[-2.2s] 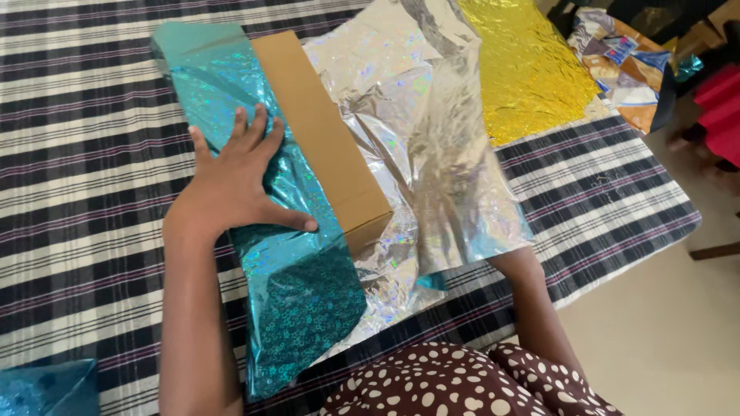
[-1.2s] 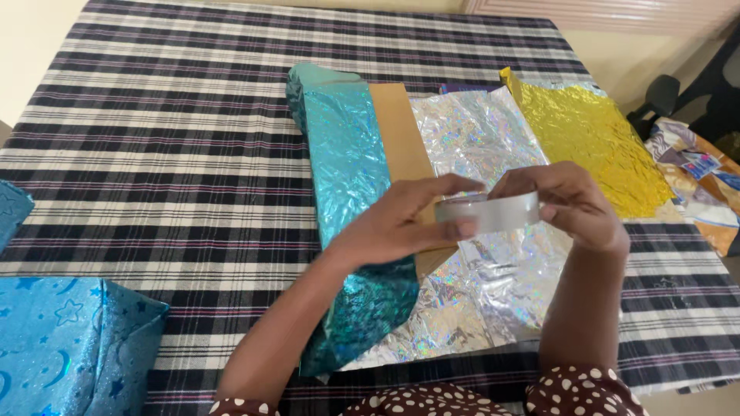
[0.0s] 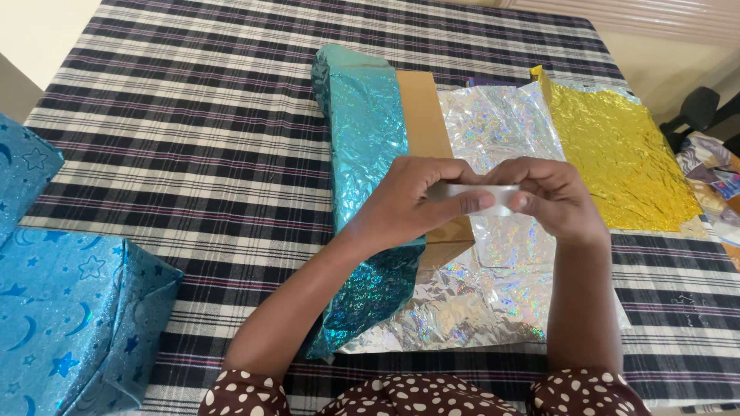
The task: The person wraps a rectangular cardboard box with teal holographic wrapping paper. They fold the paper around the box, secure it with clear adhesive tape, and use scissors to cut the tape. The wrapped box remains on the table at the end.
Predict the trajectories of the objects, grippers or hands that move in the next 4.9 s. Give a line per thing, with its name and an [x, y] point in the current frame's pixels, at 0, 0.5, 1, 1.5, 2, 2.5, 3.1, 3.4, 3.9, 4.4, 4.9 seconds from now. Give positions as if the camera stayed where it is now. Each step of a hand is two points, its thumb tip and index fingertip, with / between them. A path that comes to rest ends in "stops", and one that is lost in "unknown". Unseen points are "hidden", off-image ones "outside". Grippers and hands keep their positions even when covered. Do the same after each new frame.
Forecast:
roll of clear adhesive tape: [483, 199] [480, 203] [499, 170] [505, 159] [495, 162] [492, 178] [500, 199] [482, 224] [462, 276] [437, 307] [459, 270]
left hand: [489, 203]/[475, 199] [481, 209]/[496, 191] [478, 188]/[450, 163] [460, 165]/[453, 155] [454, 170]/[444, 158] [442, 184]/[436, 172] [433, 184]/[442, 190] [434, 189]/[438, 196] [449, 241]/[453, 247] [444, 256]/[446, 246] [441, 174]/[456, 162]
right hand: [515, 196]/[499, 186] [532, 203]/[516, 199] [522, 207]/[526, 192] [506, 204]/[522, 192] [500, 203]/[514, 190] [528, 205]/[522, 193] [559, 210]/[535, 207] [549, 237]/[516, 204] [485, 268]/[500, 229] [462, 286]/[470, 233] [482, 239]/[514, 212]

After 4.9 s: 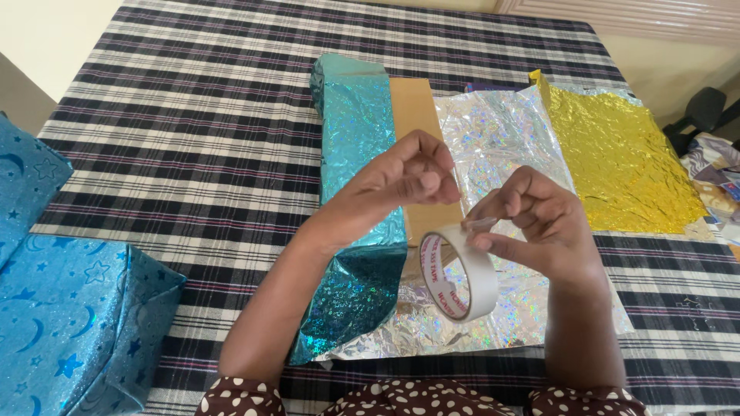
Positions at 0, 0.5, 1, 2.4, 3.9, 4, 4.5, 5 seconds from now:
teal holographic wrapping paper with silver backing: [472, 194] [472, 194] [472, 194] [472, 194] [503, 187] [496, 188] [491, 184] [477, 190]
roll of clear adhesive tape: [458, 273] [475, 241] [465, 238] [470, 248] [485, 227] [482, 230] [479, 232] [473, 232]
blue-handled scissors: hidden hidden hidden hidden hidden [551, 206] [551, 206] [602, 217]
left hand: [436, 178]/[452, 166] [512, 251]/[488, 167] [499, 232]/[478, 202] [510, 254]/[513, 217] [496, 247]/[509, 199] [496, 248]/[506, 201] [494, 251]/[506, 202] [493, 245]/[504, 201]
right hand: [481, 242]/[511, 215] [512, 206]/[537, 200] [504, 189]/[501, 176] [519, 185]/[572, 135] [546, 263]/[557, 256] [507, 280]/[513, 262] [566, 240]/[554, 227] [552, 232]/[553, 206]

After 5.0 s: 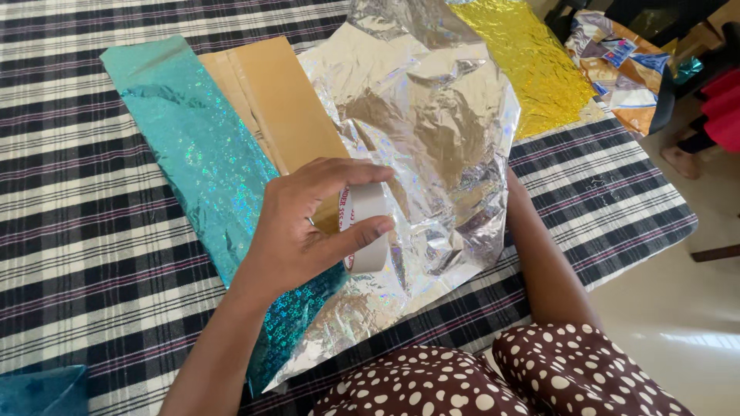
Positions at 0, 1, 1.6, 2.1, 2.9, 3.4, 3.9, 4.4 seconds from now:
teal holographic wrapping paper with silver backing: [376, 156] [339, 173] stops
roll of clear adhesive tape: [363, 221] [366, 219] [362, 220] [343, 226] [368, 239] [386, 252] [380, 256] [375, 255]
blue-handled scissors: [498, 150] [601, 141] [527, 151] [457, 181] [451, 211] [456, 224] [461, 225] [457, 215]
left hand: [388, 228]/[385, 176] [393, 229]/[390, 176] [394, 246]/[380, 166] [380, 257]/[365, 177] [404, 288]/[405, 202] [417, 303]/[431, 219] [410, 308]/[424, 218] [406, 299]/[417, 213]
right hand: [465, 170]/[460, 143] [595, 167]/[644, 167] [540, 191]/[508, 118] [468, 211]/[460, 152] [480, 242]/[456, 177] [480, 258]/[463, 189] [486, 236]/[473, 196] [479, 221]/[476, 191]

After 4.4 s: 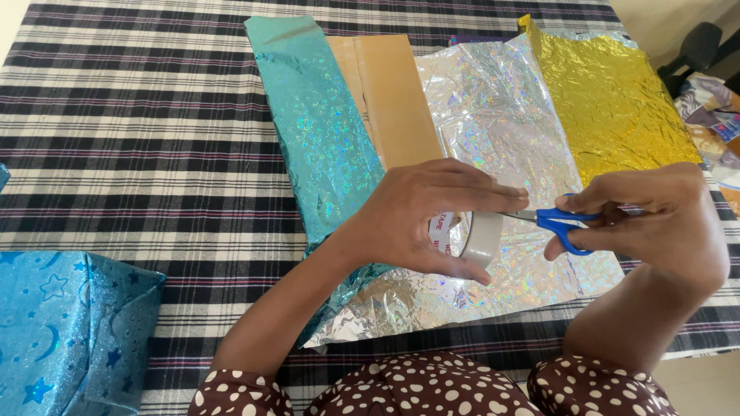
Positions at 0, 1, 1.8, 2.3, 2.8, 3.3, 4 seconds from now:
teal holographic wrapping paper with silver backing: [462, 150] [462, 150] [462, 150] [462, 150] [469, 179] [475, 178] [462, 178]
roll of clear adhesive tape: [466, 236] [463, 198] [475, 183] [461, 199] [630, 110] [671, 201] [639, 207]
blue-handled scissors: [549, 222] [649, 153] [607, 174] [605, 180] stops
small strip of clear tape: hidden [489, 110] hidden hidden [321, 62] [377, 80] [398, 96]
left hand: [485, 284]/[520, 205] [486, 220]/[489, 134] [484, 199]/[488, 122] [488, 206]/[495, 138] [375, 154]/[336, 60] [399, 194]/[384, 81] [400, 208]/[412, 102]
right hand: [566, 234]/[571, 205] [650, 167]/[675, 164] [625, 180]/[630, 166] [479, 251]/[477, 126] [580, 151]/[653, 64] [645, 208]/[683, 163] [498, 158]/[490, 118]

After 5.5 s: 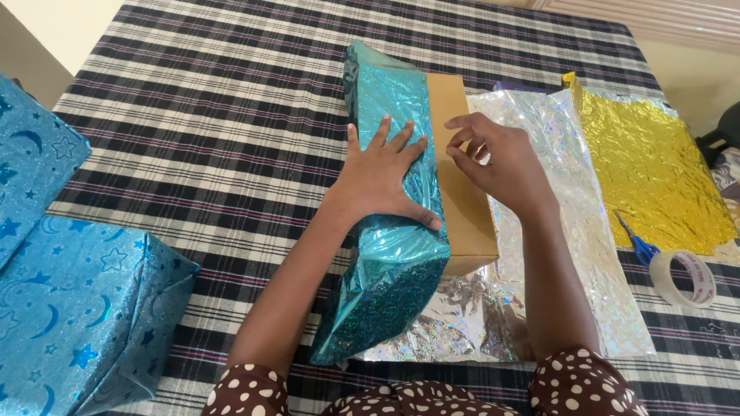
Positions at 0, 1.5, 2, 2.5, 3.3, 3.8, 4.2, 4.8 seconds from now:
small strip of clear tape: [476, 150] [480, 138] [442, 158] [437, 162] [441, 169] [447, 173] stops
right hand: [450, 153]/[450, 125] [455, 137]/[457, 120] [458, 159]/[441, 138] [459, 168]/[433, 140] [461, 172]/[449, 158] [467, 157]/[451, 164] [461, 166]/[439, 173] [476, 163]/[457, 175]

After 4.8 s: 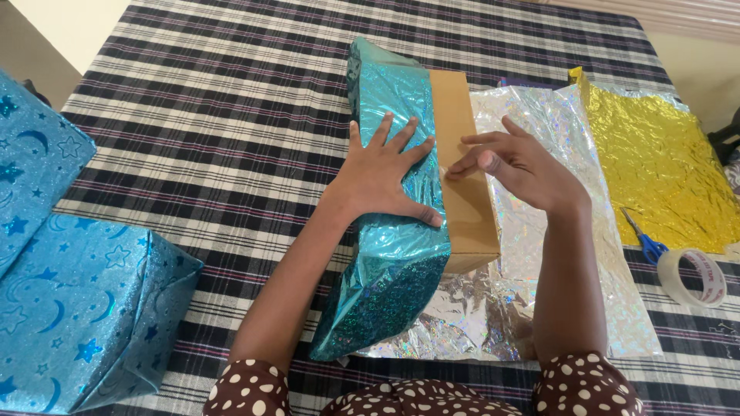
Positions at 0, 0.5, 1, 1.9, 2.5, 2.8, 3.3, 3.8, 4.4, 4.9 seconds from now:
teal holographic wrapping paper with silver backing: [503, 217] [503, 222] [508, 228] [508, 228] [507, 225] [508, 227] [509, 225] [523, 240] [558, 261] [549, 240]
left hand: [436, 232]/[428, 140] [468, 234]/[441, 152] [421, 285]/[469, 214] [437, 239]/[476, 184] [435, 245]/[477, 184] [437, 243]/[478, 184] [439, 241]/[480, 184] [488, 271]/[531, 184] [620, 200]/[590, 124] [572, 106]/[589, 33]
right hand: [477, 158]/[459, 171] [606, 163]/[597, 149] [615, 286]/[610, 267] [589, 276]/[615, 274] [602, 268]/[634, 277] [599, 274]/[634, 279] [630, 284]/[657, 287] [647, 309]/[677, 289] [581, 306]/[595, 299] [554, 335]/[567, 332]

